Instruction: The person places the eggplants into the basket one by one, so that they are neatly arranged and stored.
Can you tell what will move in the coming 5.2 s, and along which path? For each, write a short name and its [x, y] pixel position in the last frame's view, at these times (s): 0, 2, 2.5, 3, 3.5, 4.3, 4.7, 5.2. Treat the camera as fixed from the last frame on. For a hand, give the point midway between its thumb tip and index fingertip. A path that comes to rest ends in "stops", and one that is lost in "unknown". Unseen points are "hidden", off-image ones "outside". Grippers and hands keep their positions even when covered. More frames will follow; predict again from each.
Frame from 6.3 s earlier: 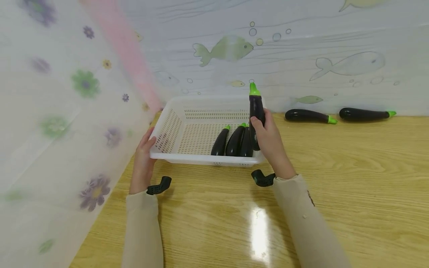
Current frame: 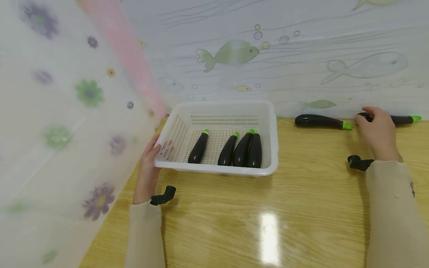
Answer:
dark purple eggplant with green stem: [387, 120] [362, 143] [358, 140] [357, 134] [355, 127] [349, 125] [338, 123] [322, 120]
right hand: [358, 109] [359, 143] [363, 131] unknown

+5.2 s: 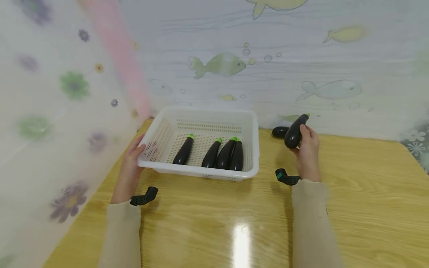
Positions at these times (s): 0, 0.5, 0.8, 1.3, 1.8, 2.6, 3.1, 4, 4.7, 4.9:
dark purple eggplant with green stem: [296, 131] [287, 126] [287, 120] [270, 117] [264, 117] [235, 121] [218, 127] [217, 139] [215, 143] [215, 147]
right hand: [304, 125] [294, 120] [293, 114] [276, 109] [269, 110] [239, 114] [221, 121] [219, 132] [216, 134] [215, 135]

